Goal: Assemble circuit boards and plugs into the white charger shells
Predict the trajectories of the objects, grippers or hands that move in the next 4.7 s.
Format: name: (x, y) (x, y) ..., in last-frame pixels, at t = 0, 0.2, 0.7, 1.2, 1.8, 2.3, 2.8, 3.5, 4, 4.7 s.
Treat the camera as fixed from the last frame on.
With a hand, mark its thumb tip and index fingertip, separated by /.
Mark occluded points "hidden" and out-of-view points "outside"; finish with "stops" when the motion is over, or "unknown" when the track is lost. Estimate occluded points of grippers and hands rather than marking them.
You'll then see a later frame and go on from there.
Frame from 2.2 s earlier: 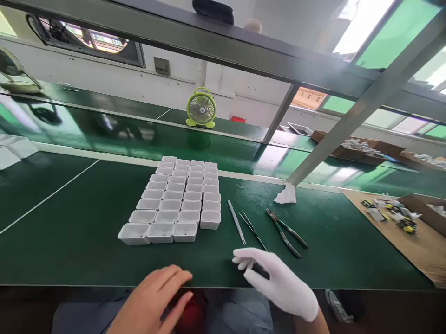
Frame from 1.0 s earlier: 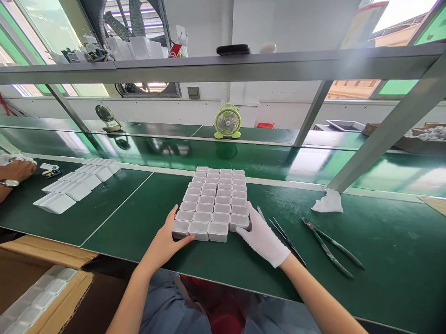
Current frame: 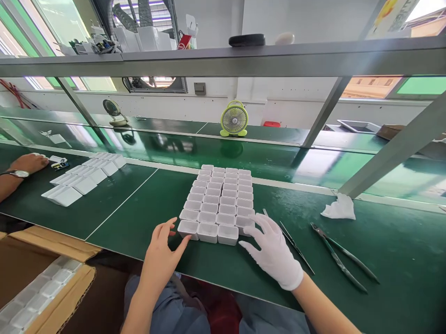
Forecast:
left hand: (187, 233)/(176, 218) (190, 235)/(183, 222) (195, 232)/(174, 211) (196, 232)/(177, 212) (204, 232)/(181, 210) (204, 232)/(182, 210) (204, 231)/(181, 209) (197, 233)/(184, 213) (197, 234)/(181, 218) (203, 233)/(185, 219)
right hand: (245, 238)/(244, 231) (243, 239)/(242, 241) (240, 242)/(241, 234) (241, 240)/(243, 228) (239, 239)/(242, 237) (240, 239)/(241, 236) (241, 239)/(242, 236) (243, 236)/(240, 233) stops

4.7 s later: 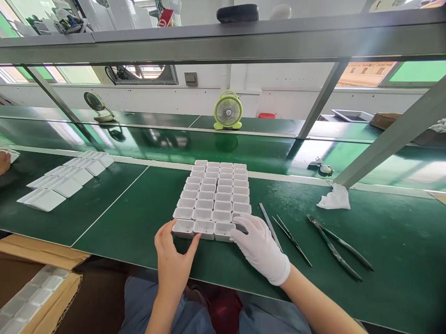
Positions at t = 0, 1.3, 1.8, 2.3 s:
white charger shell: (183, 228) hidden (229, 184) (242, 204)
circuit board with white plug: (322, 168) (290, 161) (273, 163) (270, 150)
right hand: (237, 231)/(234, 233) (290, 164)/(295, 161) (274, 164)/(280, 161) (266, 148)/(268, 150)

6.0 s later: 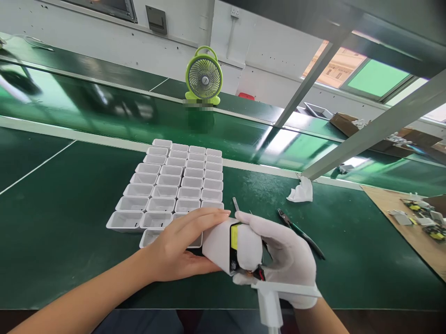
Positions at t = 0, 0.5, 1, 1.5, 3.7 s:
white charger shell: (220, 246) (261, 303) (250, 293) (247, 292) (268, 294)
circuit board with white plug: (251, 258) (237, 305) (238, 272) (237, 275) (294, 320)
left hand: (226, 262)/(230, 218) outside/(259, 258) (242, 282)/(247, 266) (243, 298)/(250, 286) (202, 315)/(230, 266)
right hand: (231, 279)/(245, 224) (248, 308)/(256, 283) (240, 290)/(247, 279) (243, 287)/(236, 281) (249, 294)/(251, 290)

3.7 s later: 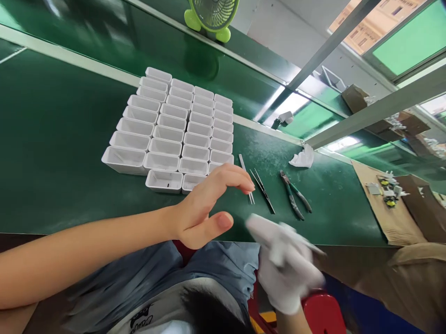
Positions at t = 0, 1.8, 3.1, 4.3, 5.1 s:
white charger shell: (265, 232) (265, 247) (266, 237) (263, 240) (262, 243)
circuit board with white plug: (286, 248) (275, 220) (244, 233) (242, 240) (239, 253)
left hand: (234, 235)/(255, 199) (258, 287)/(278, 233) (246, 298)/(265, 216) (247, 299)/(263, 220) (236, 317)/(265, 232)
right hand: (248, 232)/(249, 230) (260, 239)/(254, 214) (250, 239)/(260, 220) (253, 243)/(254, 232) (251, 253)/(264, 228)

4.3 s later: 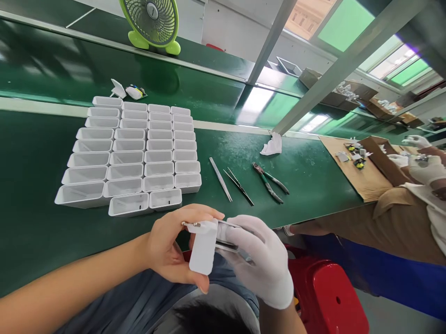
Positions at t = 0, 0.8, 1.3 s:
circuit board with white plug: (206, 243) (203, 256) (201, 246)
left hand: (214, 298)/(214, 220) (206, 318)/(210, 232) (209, 312)/(209, 221)
right hand: (222, 242)/(221, 232) (225, 251)/(228, 225) (221, 244)/(214, 234)

